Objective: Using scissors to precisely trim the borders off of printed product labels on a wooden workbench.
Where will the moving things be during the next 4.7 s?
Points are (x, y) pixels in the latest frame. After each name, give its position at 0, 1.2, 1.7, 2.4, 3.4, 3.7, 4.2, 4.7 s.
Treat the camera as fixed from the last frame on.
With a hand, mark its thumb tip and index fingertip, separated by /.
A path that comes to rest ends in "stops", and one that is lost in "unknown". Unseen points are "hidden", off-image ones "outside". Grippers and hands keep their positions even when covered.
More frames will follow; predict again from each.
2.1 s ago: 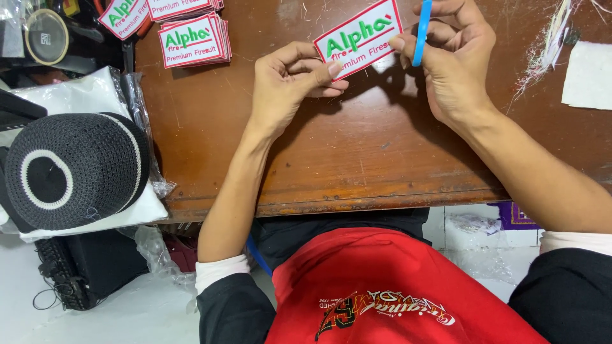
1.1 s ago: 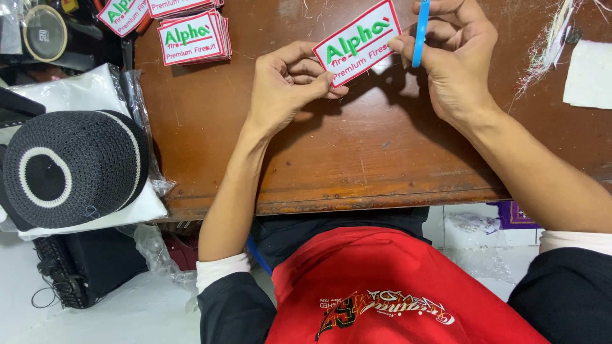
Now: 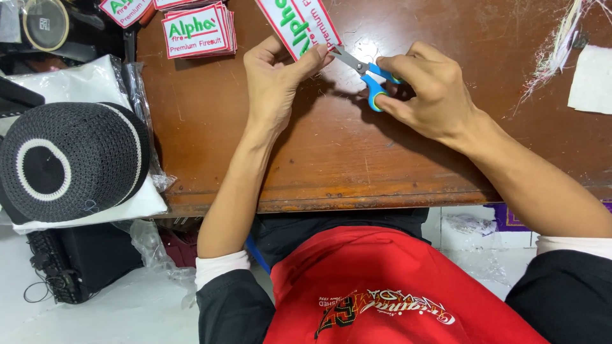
white Alpha label with red border: (298, 17) (300, 19) (301, 20) (295, 20) (305, 16) (309, 19) (314, 24) (315, 25)
right hand: (373, 90)/(383, 64) (388, 76)/(387, 57) (390, 77)/(390, 62) (383, 75)/(391, 58) (382, 84)/(386, 59) (390, 82)/(385, 60) (385, 84)/(380, 62) (385, 79)/(382, 63)

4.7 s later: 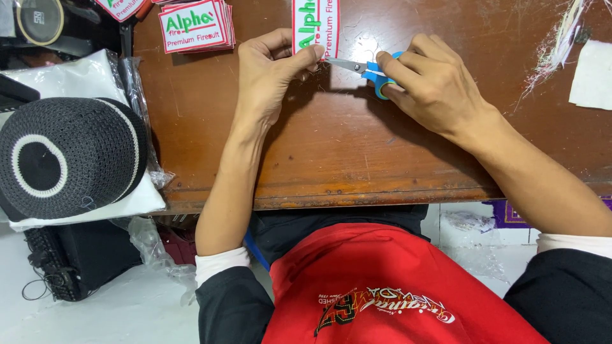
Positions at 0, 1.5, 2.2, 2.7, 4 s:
white Alpha label with red border: (316, 19) (323, 21) (376, 53) (363, 44) (375, 46)
small blue-handled scissors: (369, 70) (385, 52) (431, 5) outside (433, 9)
left hand: (323, 50)/(318, 39) (329, 51)/(325, 42) (363, 86)/(361, 74) (317, 50)/(328, 35) (334, 61)/(328, 26)
right hand: (385, 75)/(383, 59) (388, 63)/(401, 48) (402, 42)/(432, 17) (413, 20)/(427, 13) (401, 47)/(437, 20)

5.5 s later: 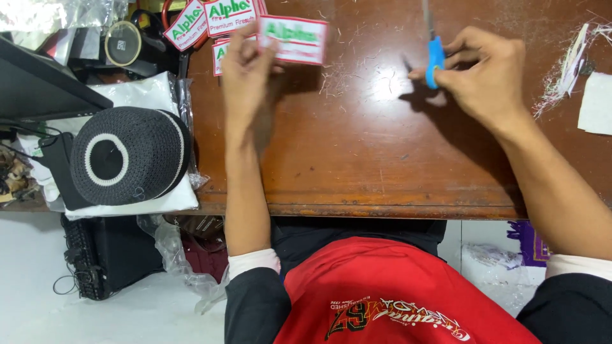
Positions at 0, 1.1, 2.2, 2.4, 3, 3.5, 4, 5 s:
white Alpha label with red border: (293, 40) (235, 58) (247, 29) stops
white Alpha label with red border: (188, 25) (188, 25) (188, 25) (188, 25) (188, 25) (193, 29) (178, 12) (385, 45)
small blue-handled scissors: (434, 46) (464, 34) (458, 40) (455, 42) (453, 43) (452, 44) (451, 45) (463, 38)
left hand: (279, 43)/(263, 22) (260, 51)/(197, 37) (248, 82)/(246, 54) (246, 72)/(247, 46) (239, 58)/(246, 25) (183, 44)/(172, 42) (170, 43)/(153, 33) (355, 63)/(338, 49)
right hand: (423, 69)/(441, 63) (429, 61)/(469, 55) (450, 57)/(464, 48) (448, 56)/(464, 54) (449, 59)/(462, 55) (447, 66)/(460, 53) (447, 69)/(459, 57) (422, 57)/(466, 55)

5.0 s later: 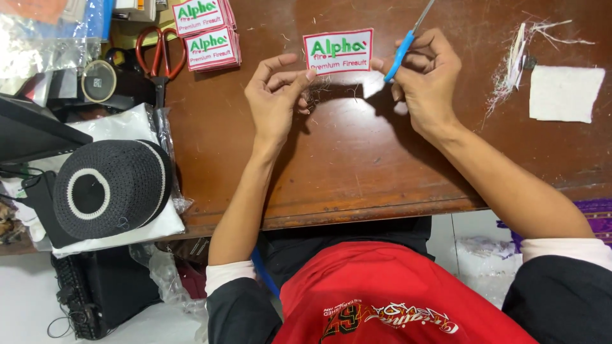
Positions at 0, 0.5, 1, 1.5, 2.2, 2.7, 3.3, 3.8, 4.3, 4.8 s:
white Alpha label with red border: (338, 53) (349, 58) (345, 66) (335, 97) (340, 60) (356, 66) (356, 68) (351, 73) (350, 76) (344, 83)
small blue-handled scissors: (408, 40) (405, 41) (399, 46) (380, 63) (380, 62) (378, 67) (377, 69) (374, 72) (372, 73) (367, 77)
left hand: (313, 72)/(296, 60) (300, 60)/(311, 59) (273, 54)/(289, 57) (291, 66)/(296, 82) (330, 90)/(326, 79) (321, 86)/(322, 77) (311, 78)/(318, 87) (307, 72)/(320, 78) (298, 70)/(318, 79) (324, 84)/(322, 66)
right hand: (375, 61)/(413, 56) (373, 65)/(408, 55) (368, 72)/(403, 57) (360, 95)/(388, 71) (358, 87)/(376, 79) (355, 93)/(381, 76) (355, 95)/(380, 78) (353, 99)/(381, 80) (353, 100)/(379, 82) (351, 108)/(371, 88)

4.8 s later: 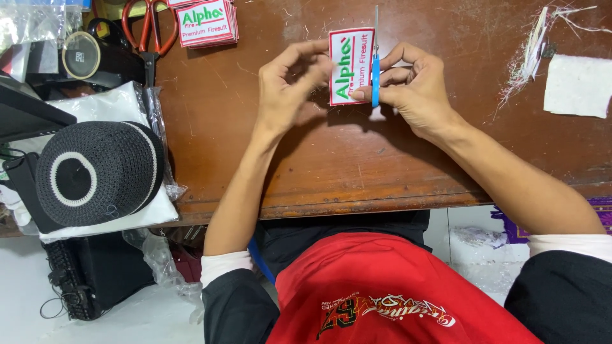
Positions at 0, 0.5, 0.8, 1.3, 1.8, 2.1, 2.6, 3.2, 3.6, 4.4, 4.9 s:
white Alpha label with red border: (351, 67) (348, 71) (343, 73) (338, 80) (343, 77) (344, 74) (344, 76) (345, 74) (344, 74) (352, 65) (356, 62)
small blue-handled scissors: (376, 61) (373, 66) (371, 69) (366, 73) (370, 71) (371, 68) (371, 70) (372, 68) (371, 68) (378, 61) (382, 58)
left hand: (330, 67)/(328, 47) (320, 55)/(322, 38) (310, 49)/(319, 49) (303, 46)/(311, 47) (314, 56)/(317, 43) (310, 53)/(316, 40) (290, 41)/(302, 46) (310, 64)/(320, 69) (303, 58)/(322, 53) (312, 57)/(321, 65) (320, 69)/(332, 86)
right hand: (357, 95)/(380, 74) (355, 99)/(379, 76) (352, 99)/(380, 78) (349, 104)/(374, 84) (353, 102)/(376, 81) (354, 100)/(378, 78) (355, 101)/(377, 79) (354, 100)/(379, 79) (354, 100)/(377, 79) (360, 92)/(386, 70) (362, 92)/(388, 68)

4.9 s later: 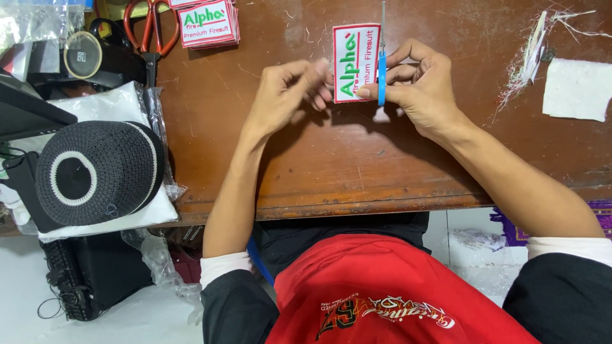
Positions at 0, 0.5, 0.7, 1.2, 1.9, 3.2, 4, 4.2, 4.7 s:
white Alpha label with red border: (357, 63) (360, 57) (355, 66) (352, 60) (289, 35) (287, 41) (293, 41) (293, 41) (298, 43)
small blue-handled scissors: (382, 59) (386, 56) (381, 62) (370, 69) (360, 95) (354, 95) stops
left hand: (321, 69)/(332, 87) (309, 67)/(319, 70) (332, 79)/(339, 65) (361, 99)/(364, 83) (319, 69)/(309, 47) (321, 69)/(310, 55) (325, 71)/(316, 55) (326, 70)/(317, 55) (329, 74)/(319, 55)
right hand: (362, 93)/(388, 69) (364, 88)/(390, 67) (363, 100)/(373, 73) (358, 97)/(375, 86) (356, 132)/(359, 103) (348, 133)/(355, 108) stops

